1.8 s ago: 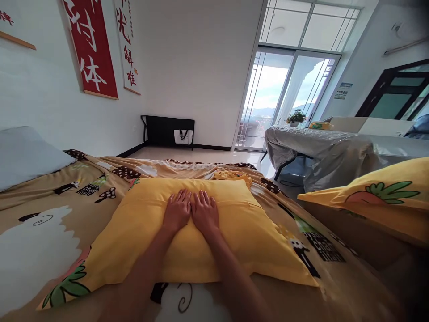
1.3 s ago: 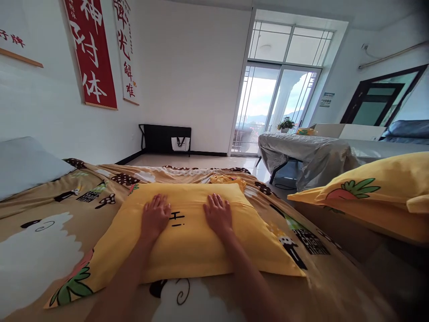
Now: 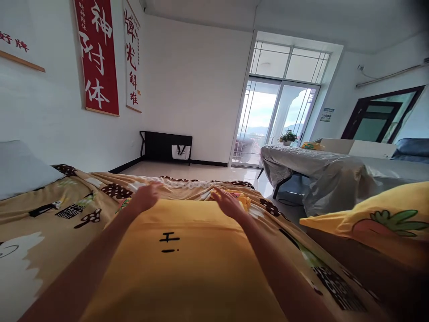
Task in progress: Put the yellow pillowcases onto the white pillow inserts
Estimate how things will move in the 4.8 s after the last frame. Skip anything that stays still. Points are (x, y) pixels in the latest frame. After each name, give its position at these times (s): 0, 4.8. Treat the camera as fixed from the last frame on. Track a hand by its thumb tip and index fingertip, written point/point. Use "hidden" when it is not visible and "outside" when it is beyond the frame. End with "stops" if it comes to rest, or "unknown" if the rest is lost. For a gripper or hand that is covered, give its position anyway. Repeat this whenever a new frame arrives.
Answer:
yellow bunny-print pillow: (184, 250) (191, 260)
left hand: (154, 195)/(161, 187) (183, 211)/(181, 214)
right hand: (214, 196)/(212, 192) (192, 216)/(194, 216)

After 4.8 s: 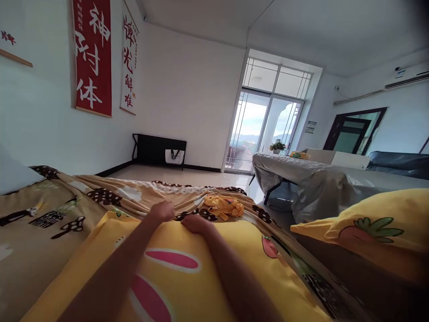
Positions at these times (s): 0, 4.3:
yellow bunny-print pillow: (184, 273) (175, 268)
left hand: (177, 218)/(174, 221) (144, 232)/(152, 217)
right hand: (186, 223)/(187, 224) (218, 242)/(216, 228)

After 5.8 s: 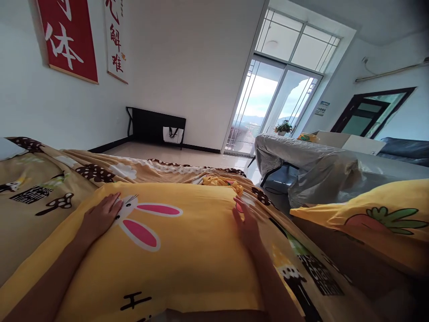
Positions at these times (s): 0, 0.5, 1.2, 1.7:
yellow bunny-print pillow: (168, 246) (165, 245) (163, 244) (156, 243)
left hand: (118, 202)/(118, 194) (118, 202)/(117, 194) (138, 213)/(142, 202) (166, 267)/(178, 241)
right hand: (234, 210)/(231, 200) (224, 222)/(221, 222) outside (202, 249)/(194, 241)

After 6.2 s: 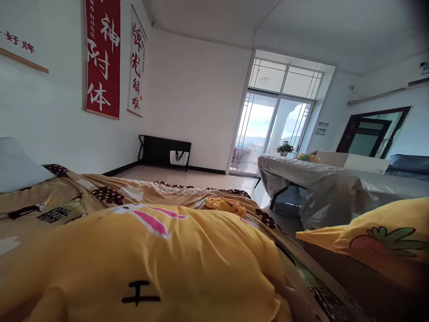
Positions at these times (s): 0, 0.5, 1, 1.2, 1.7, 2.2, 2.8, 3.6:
yellow bunny-print pillow: (158, 259) (169, 171) (162, 187) stops
crumpled yellow pillowcase: (226, 207) (226, 207) (226, 207) (227, 207) (207, 206) (168, 241) (165, 247) (168, 247)
right hand: (268, 282)/(265, 271) (219, 190)/(220, 184) (202, 201)/(204, 200) (217, 212)/(219, 207) (217, 204)/(213, 201) (181, 240)/(182, 230) (175, 246)/(175, 239) (190, 234)/(182, 237)

